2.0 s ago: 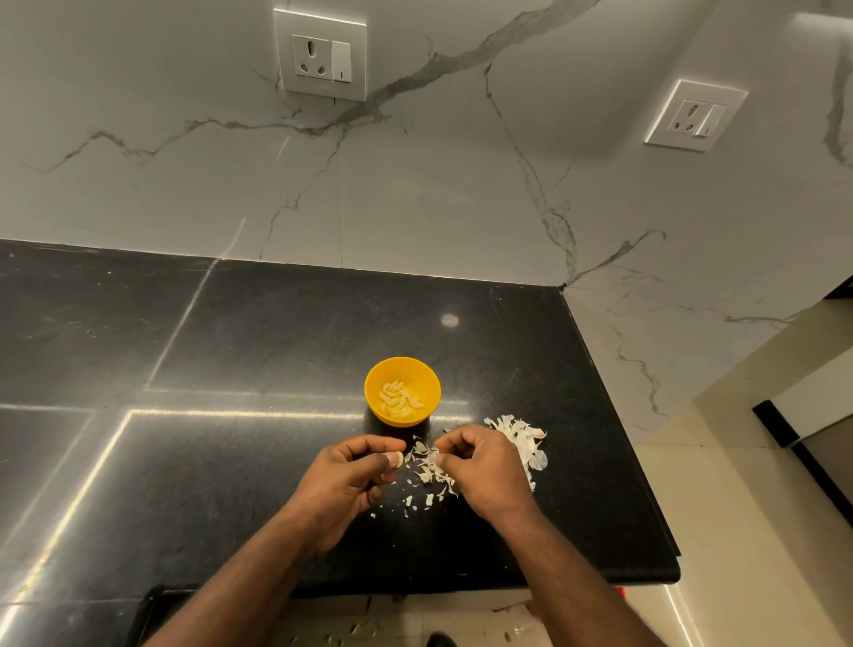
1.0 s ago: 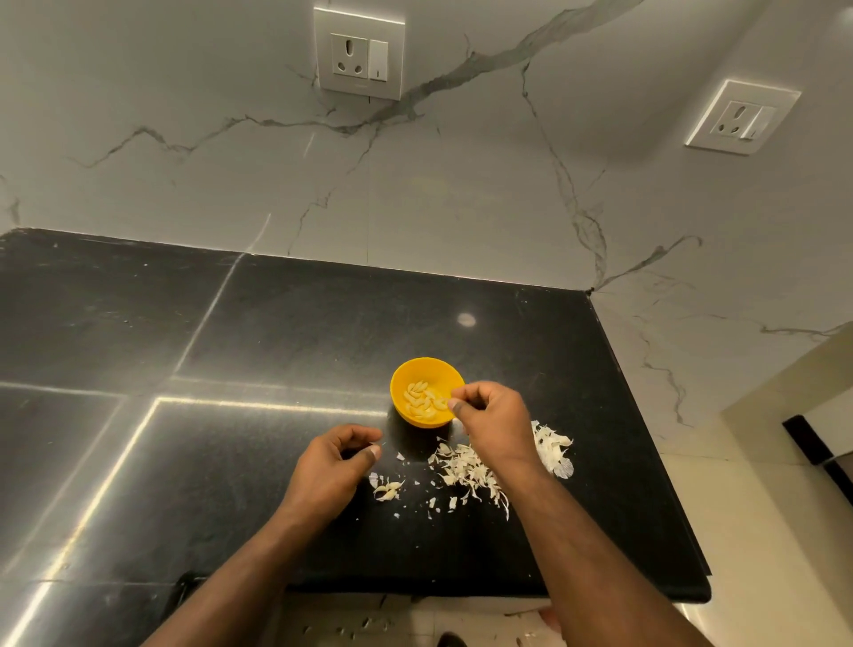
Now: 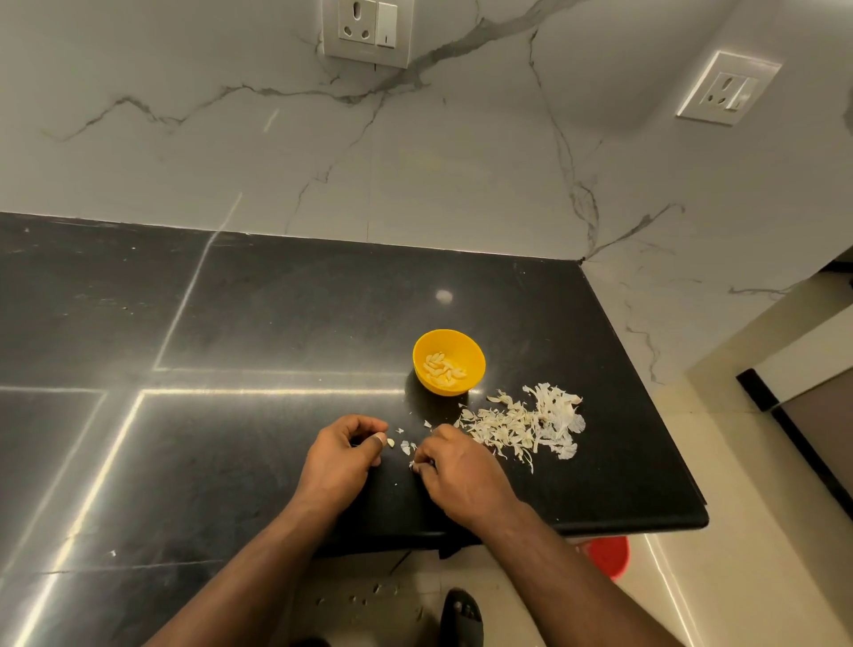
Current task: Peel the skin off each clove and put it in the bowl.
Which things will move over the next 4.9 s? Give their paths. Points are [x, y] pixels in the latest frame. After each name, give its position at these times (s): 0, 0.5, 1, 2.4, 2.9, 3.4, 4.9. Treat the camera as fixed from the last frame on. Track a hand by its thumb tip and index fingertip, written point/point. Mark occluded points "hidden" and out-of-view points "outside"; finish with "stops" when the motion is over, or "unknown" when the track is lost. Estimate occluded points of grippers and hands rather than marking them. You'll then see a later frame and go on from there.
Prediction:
small garlic clove: [413, 463] [437, 430] [484, 426] [465, 410] stops
left hand: [380, 435]/[386, 429] [434, 426]/[444, 425] [480, 428]/[484, 426] [460, 413]/[464, 416] [460, 408]/[465, 406] [460, 409]/[465, 405] [453, 410]/[458, 401]
right hand: [414, 457]/[414, 456] [447, 442]/[443, 435] [482, 427]/[494, 416] [468, 407]/[469, 406] [466, 407]/[464, 412] [471, 413]/[467, 408] [466, 413]/[456, 415]

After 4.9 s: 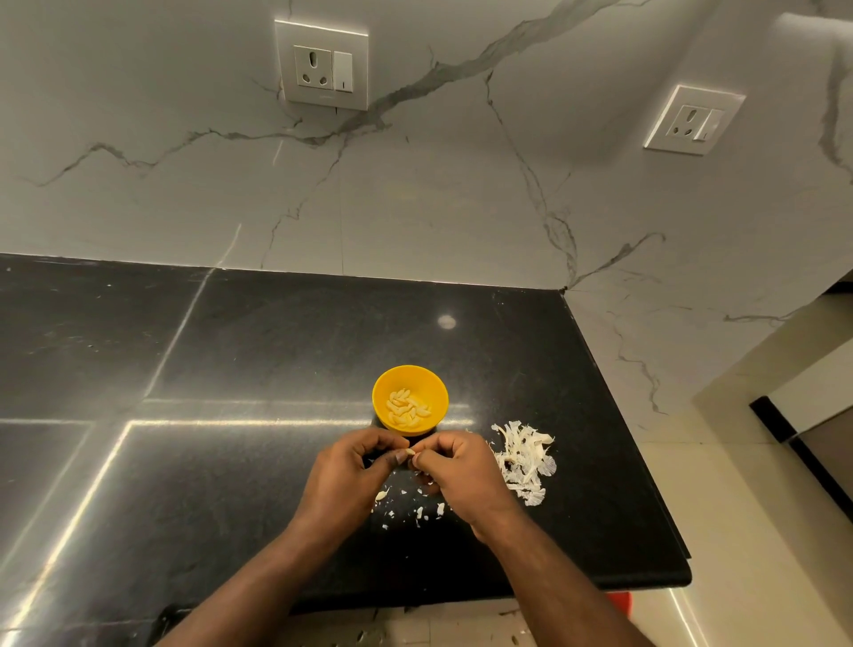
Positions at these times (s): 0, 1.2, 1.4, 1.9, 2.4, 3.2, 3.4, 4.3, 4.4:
left hand: [403, 454]/[408, 445] [403, 457]/[412, 453] [402, 455]/[409, 451] [395, 451]/[405, 447] [401, 453]/[411, 458] [406, 459]/[409, 451] [408, 464]/[407, 458] stops
right hand: [417, 457]/[405, 460] [403, 452]/[409, 464] [404, 450]/[407, 462] [405, 450]/[401, 452] [406, 452]/[401, 439] [408, 454]/[410, 467] stops

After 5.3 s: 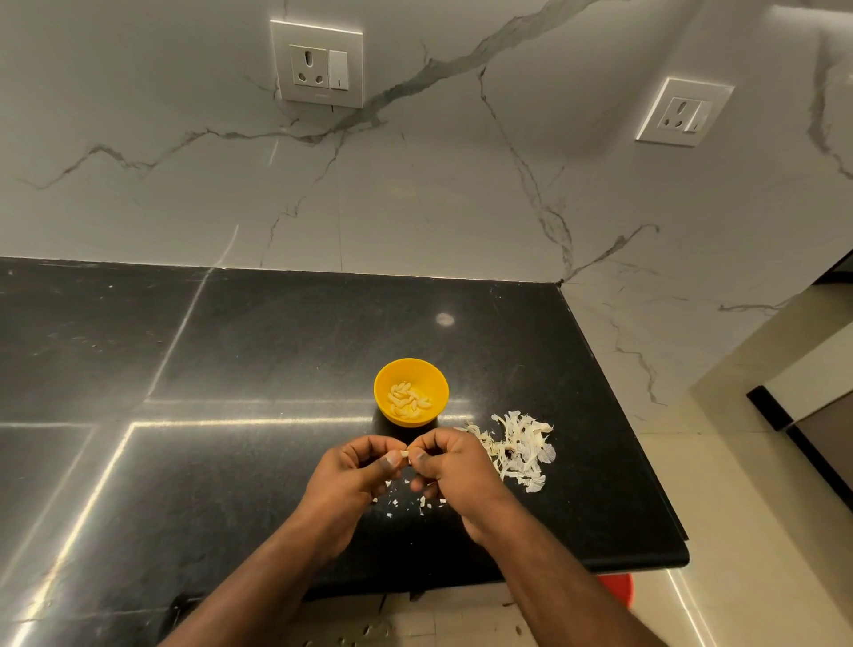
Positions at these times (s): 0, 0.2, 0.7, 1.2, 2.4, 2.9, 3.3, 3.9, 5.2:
slender garlic clove: [370, 499] [370, 499] [370, 499] [370, 499] [370, 499] [370, 499] [370, 499] [370, 499] [389, 471]
left hand: [399, 457]/[407, 455] [399, 458]/[407, 452] [399, 449]/[410, 458] [395, 455]/[400, 449] [388, 457]/[390, 445] [392, 455]/[390, 439] [396, 460]/[391, 442] [383, 456]/[390, 447] [384, 477]/[384, 473]
right hand: [412, 454]/[406, 459] [411, 459]/[407, 458] [415, 449]/[412, 452] [412, 454]/[405, 455] [418, 446]/[423, 431] [417, 449]/[411, 432] [400, 461]/[395, 442] [430, 457]/[428, 447] [394, 472]/[388, 467]

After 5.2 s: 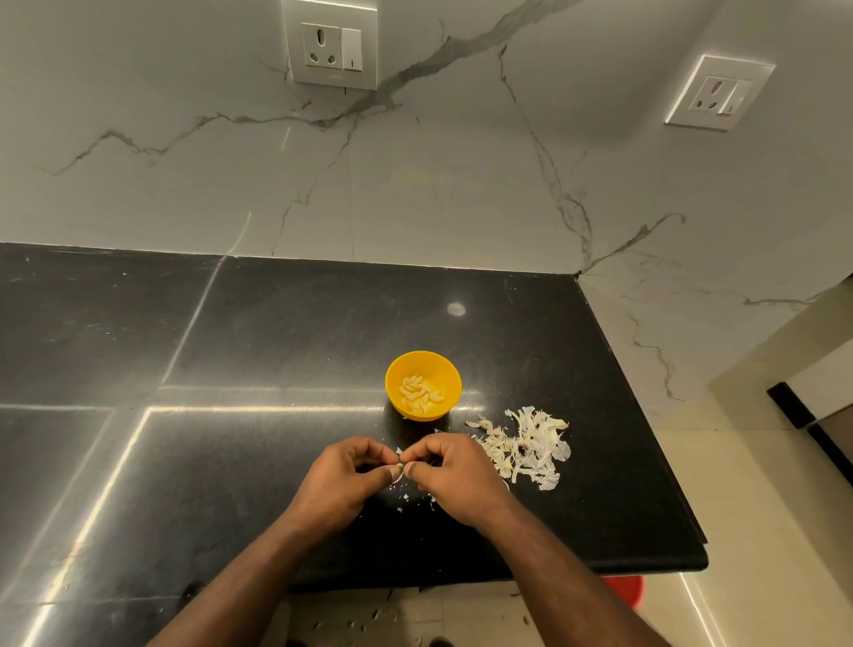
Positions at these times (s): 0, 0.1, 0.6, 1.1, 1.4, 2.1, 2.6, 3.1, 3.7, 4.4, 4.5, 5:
slender garlic clove: [401, 467] [404, 463] [410, 461] [411, 458] [412, 458] [409, 452] [410, 454] stops
left hand: [396, 472]/[396, 468] [401, 469]/[401, 462] [407, 465]/[409, 461] [408, 461]/[411, 459] [410, 459]/[415, 460] [406, 459]/[406, 449] [403, 460]/[404, 449] [407, 452]/[399, 439] [406, 455]/[400, 446] [407, 460]/[414, 455] stops
right hand: [406, 467]/[399, 462] [407, 464]/[403, 458] [415, 461]/[411, 459] [414, 454]/[413, 455] [415, 453]/[415, 458] [417, 453]/[411, 451] [414, 454]/[415, 454] [417, 455]/[415, 455] [416, 464]/[418, 467] [419, 462]/[416, 462] [420, 459]/[418, 461] [413, 457]/[415, 459]

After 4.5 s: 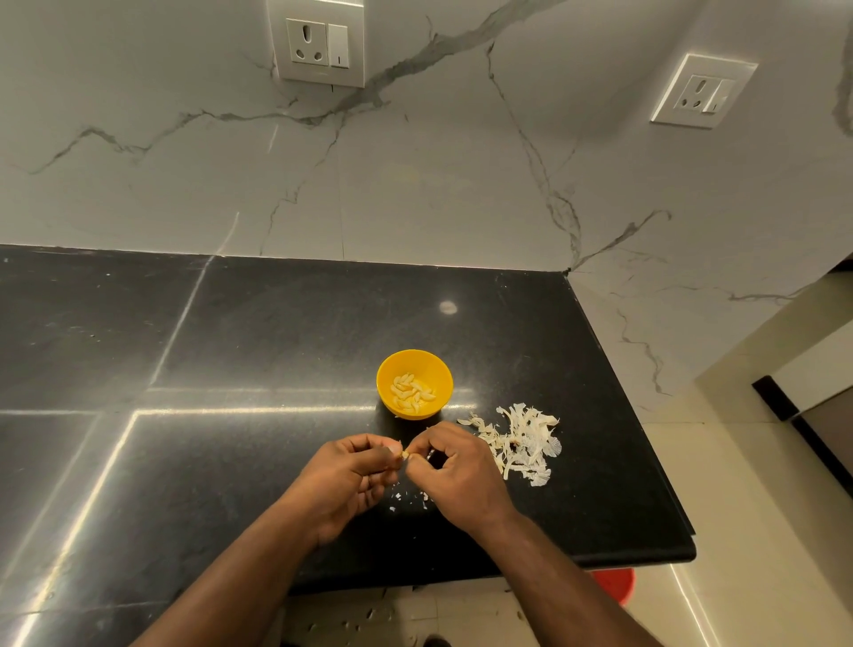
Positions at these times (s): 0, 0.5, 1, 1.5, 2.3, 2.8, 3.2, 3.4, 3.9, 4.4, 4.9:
slender garlic clove: [404, 455] [405, 457] [398, 451] [403, 455] [425, 550] [425, 550] [427, 555] [426, 562] [423, 419] hidden hidden
thin garlic clove: hidden hidden hidden hidden [386, 479] [386, 479] [386, 479] [386, 479] [386, 479] [381, 477] [399, 451]
left hand: [398, 457]/[403, 456] [401, 456]/[405, 458] [393, 457]/[400, 450] [398, 465]/[402, 459] [381, 457]/[385, 460] [390, 466]/[401, 463] [385, 470]/[397, 459] [375, 461]/[381, 451] [350, 473]/[356, 475] [342, 478]/[346, 473] [387, 466]/[387, 459]
right hand: [411, 458]/[409, 460] [405, 456]/[406, 457] [427, 445]/[428, 453] [409, 456]/[405, 459] [434, 441]/[424, 444] [418, 468]/[411, 467] [423, 552]/[430, 541] [423, 558]/[432, 551] [427, 422]/[425, 420] [383, 477]/[380, 475] [406, 453]/[400, 447]

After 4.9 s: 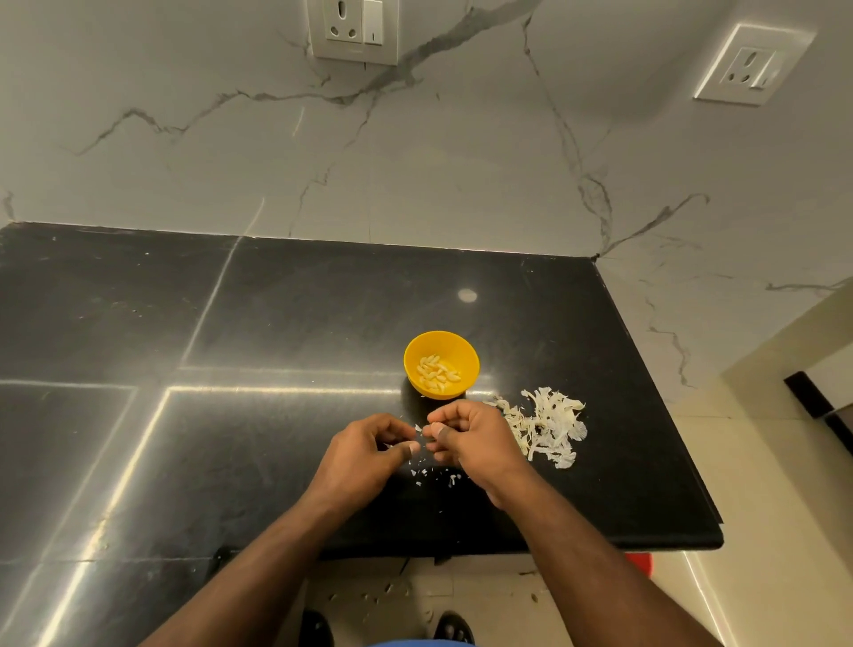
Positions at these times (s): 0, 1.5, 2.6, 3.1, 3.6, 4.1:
left hand: [416, 442]/[415, 435] [424, 434]/[435, 434] [428, 434]/[433, 434] [422, 437]/[431, 439] [424, 438]/[428, 443] [423, 443]/[428, 450]
right hand: [434, 430]/[428, 424] [436, 431]/[436, 419] [439, 433]/[449, 417] [445, 433]/[444, 428] [439, 433]/[439, 429] [438, 439]/[439, 433]

